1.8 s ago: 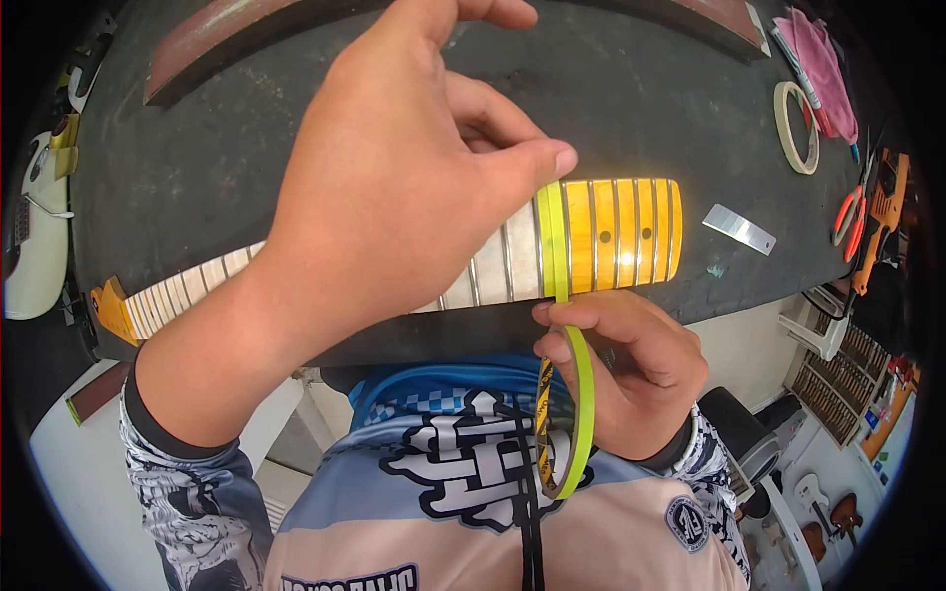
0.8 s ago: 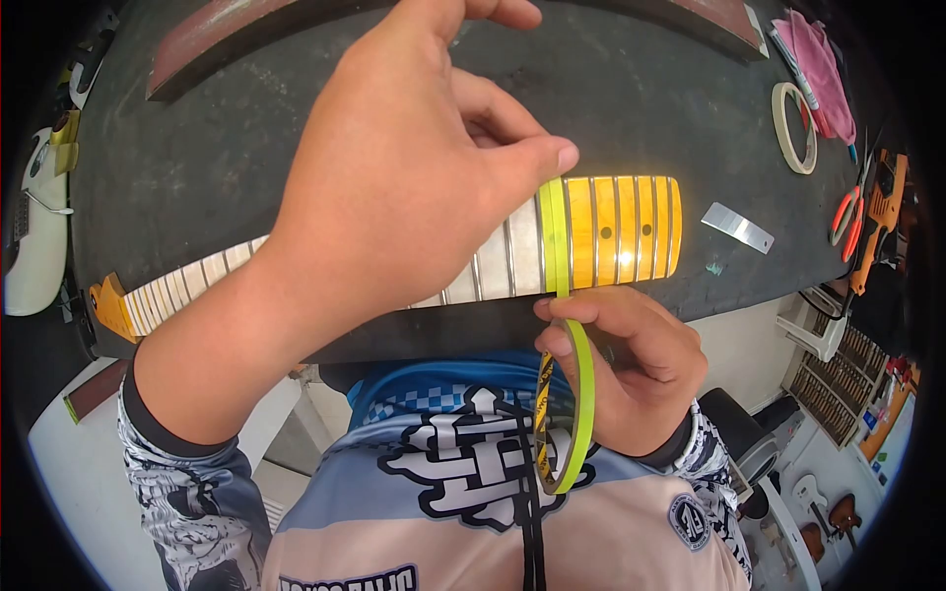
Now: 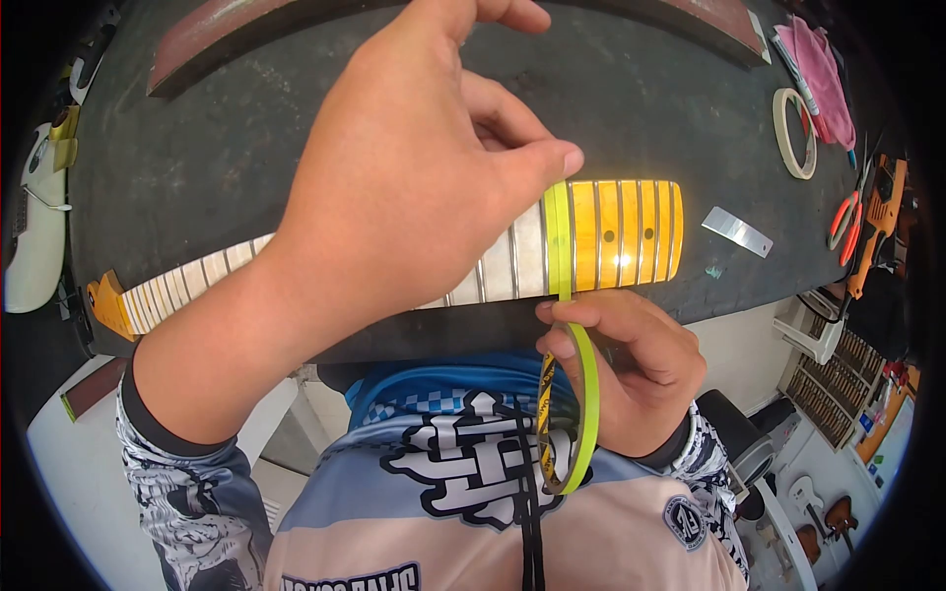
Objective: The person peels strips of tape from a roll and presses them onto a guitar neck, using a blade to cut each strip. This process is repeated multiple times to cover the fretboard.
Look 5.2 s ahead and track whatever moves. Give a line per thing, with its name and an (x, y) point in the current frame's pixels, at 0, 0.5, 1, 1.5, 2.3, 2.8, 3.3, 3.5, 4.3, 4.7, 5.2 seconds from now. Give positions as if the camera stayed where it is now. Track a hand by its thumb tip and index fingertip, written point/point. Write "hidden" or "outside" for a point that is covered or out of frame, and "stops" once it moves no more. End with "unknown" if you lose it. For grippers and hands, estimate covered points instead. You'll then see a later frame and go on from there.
neon green tape roll: (568, 409) (568, 408) (563, 407) (559, 405) (544, 391) (565, 372) (571, 384) (562, 397) stops
silver snap-off blade: (738, 232) (738, 232) (738, 232) (738, 232) (738, 232) (738, 232) (738, 232) (738, 232) (736, 231) (617, 320) (591, 317)
right hand: (555, 335)/(553, 307) (554, 334)/(552, 306) (551, 335)/(552, 304) (551, 336)/(550, 301) (553, 327)/(554, 294) (558, 338)/(588, 300) (548, 359)/(584, 339) (620, 350)/(645, 317) (751, 239)/(761, 227) (680, 364)/(675, 328) (652, 364)/(635, 321)

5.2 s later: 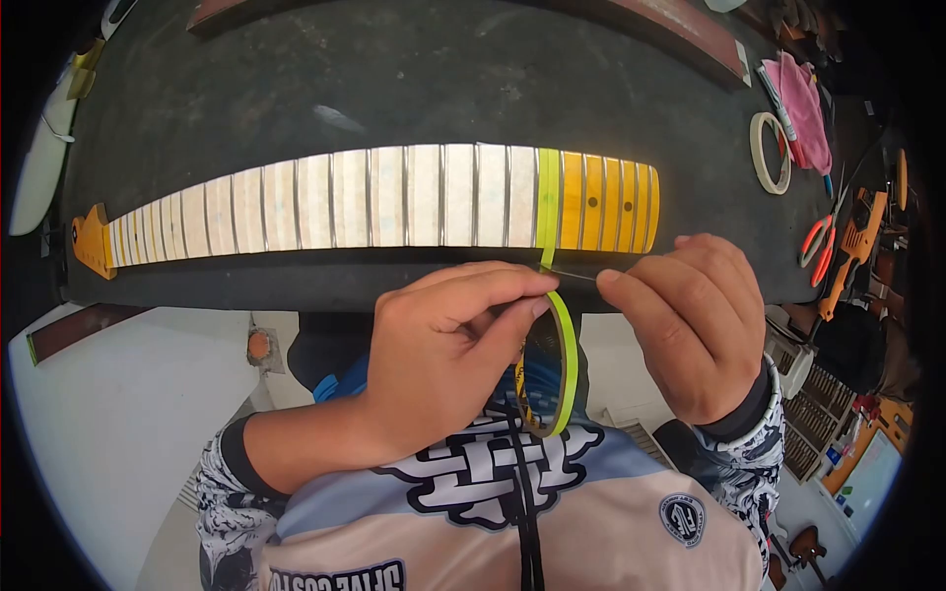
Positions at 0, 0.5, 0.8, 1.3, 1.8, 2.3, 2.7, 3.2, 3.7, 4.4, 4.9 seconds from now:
neon green tape roll: (547, 363) (521, 396) (483, 423) (454, 447) (564, 438) (543, 439) (563, 378) (617, 366) (588, 360) (580, 356) (578, 357)
silver snap-off blade: (576, 276) (659, 270) (703, 237) stops
left hand: (526, 308)/(542, 278) (508, 341)/(533, 322) (478, 366)/(499, 358) (448, 390)/(467, 377) (515, 404)/(530, 269) (542, 369)/(538, 354) (602, 189)/(581, 172) (595, 138)/(566, 129) (590, 135)/(558, 135) (606, 133)/(574, 135) (579, 132)/(551, 132)
right hand: (633, 325)/(619, 272) (688, 283)/(690, 259) (639, 245)/(664, 186) (544, 248)/(564, 166) (534, 390)/(591, 304) (534, 378)/(588, 323) (532, 393)/(590, 280) (539, 345)/(577, 248) (547, 291)/(562, 251) stops

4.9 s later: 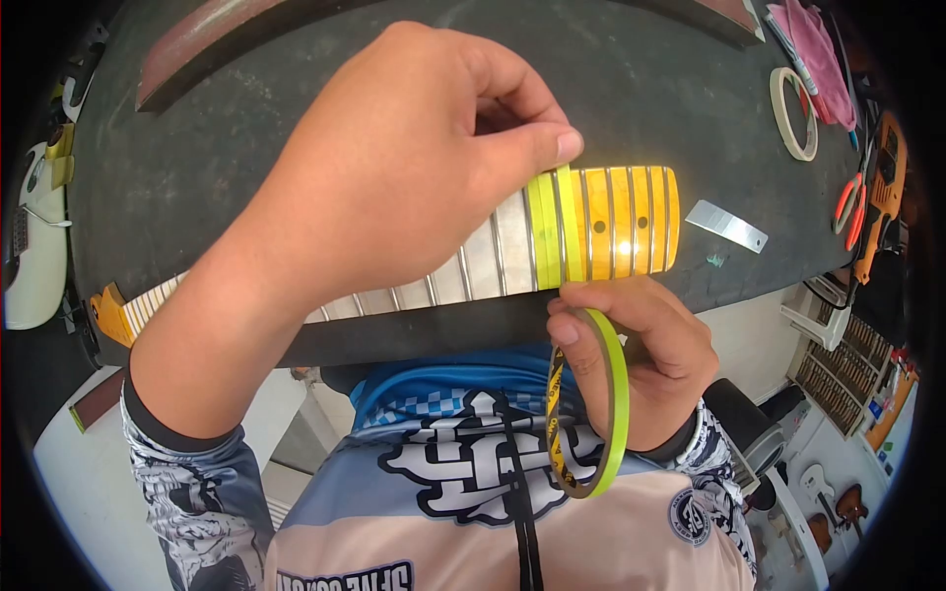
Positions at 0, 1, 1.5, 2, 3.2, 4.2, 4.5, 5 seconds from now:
neon green tape roll: (588, 402) (570, 402) (566, 405) (560, 405) (545, 403) (578, 418) (566, 415) (562, 415)
right hand: (557, 321)/(562, 285) (562, 324)/(558, 286) (553, 340)/(555, 295) (549, 344)/(558, 298) (557, 347)/(564, 306) stops

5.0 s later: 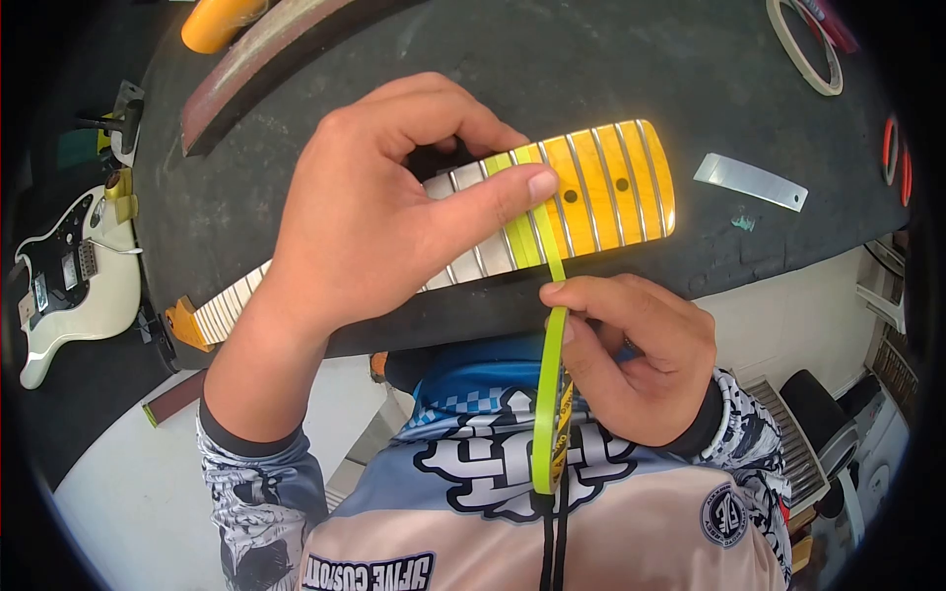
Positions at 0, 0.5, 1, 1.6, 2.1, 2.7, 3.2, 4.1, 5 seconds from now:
neon green tape roll: (553, 399) (563, 406) (555, 399) (556, 387) (569, 366) (607, 346) (564, 363) (573, 377) (568, 383)
silver snap-off blade: (751, 180) (751, 180) (751, 180) (751, 180) (751, 180) (751, 180) (751, 180) (767, 194) (568, 280)
left hand: (528, 191)/(506, 157) (531, 192)/(506, 157) (532, 192)/(507, 157) (529, 220)/(495, 156) (524, 156)/(493, 152) (507, 364)/(476, 290) (561, 322)/(567, 275) (548, 318)/(566, 282) (535, 320)/(559, 292)
right hand: (556, 325)/(548, 287) (558, 329)/(549, 292) (561, 324)/(549, 288) (558, 316)/(547, 280) (560, 312)/(554, 275) (562, 323)/(577, 262) (569, 339)/(608, 320) (791, 225)/(804, 208) (657, 329)/(603, 276)

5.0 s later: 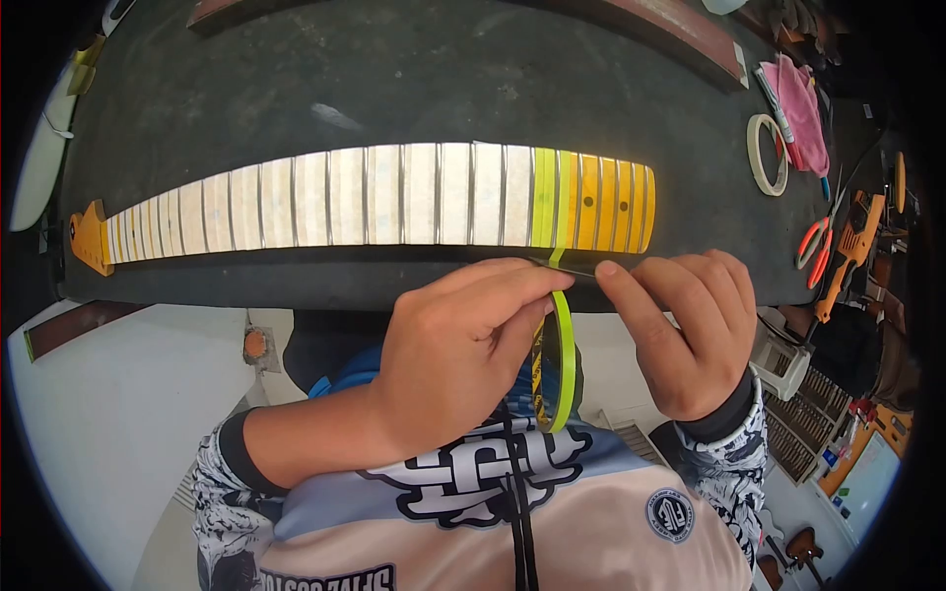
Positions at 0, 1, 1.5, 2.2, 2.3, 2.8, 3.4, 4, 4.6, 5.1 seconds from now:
neon green tape roll: (553, 361) (468, 436) (538, 447) (558, 414) (544, 382) (556, 395) (574, 378) stops
silver snap-off blade: (569, 269) (695, 245) stops
left hand: (527, 300)/(559, 278) (471, 384)/(503, 373) (511, 397)/(550, 270) (567, 350)/(557, 339) (591, 297)/(580, 287) (598, 152)/(584, 153) (594, 133)/(563, 132) (590, 138)/(558, 141) stops
right hand: (634, 320)/(617, 266) (559, 243)/(580, 154) (531, 407)/(603, 325) (530, 381)/(576, 318) (527, 387)/(564, 310) (548, 387)/(571, 305) (558, 305)/(558, 282) (552, 300)/(563, 273) stops

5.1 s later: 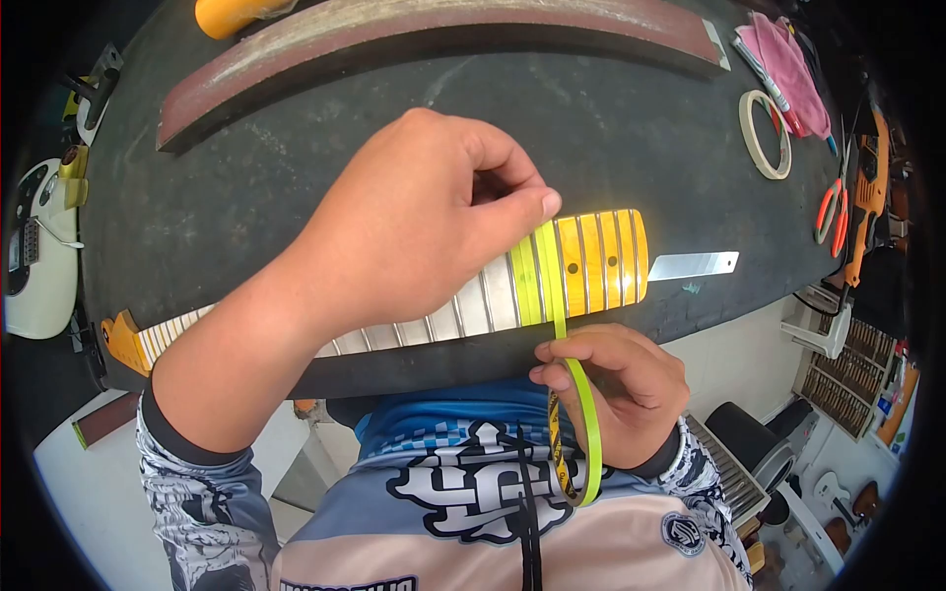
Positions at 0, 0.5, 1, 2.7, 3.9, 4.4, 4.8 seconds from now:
neon green tape roll: (575, 431) (577, 430) (576, 431) (574, 437) (565, 418) (555, 404) (550, 400)

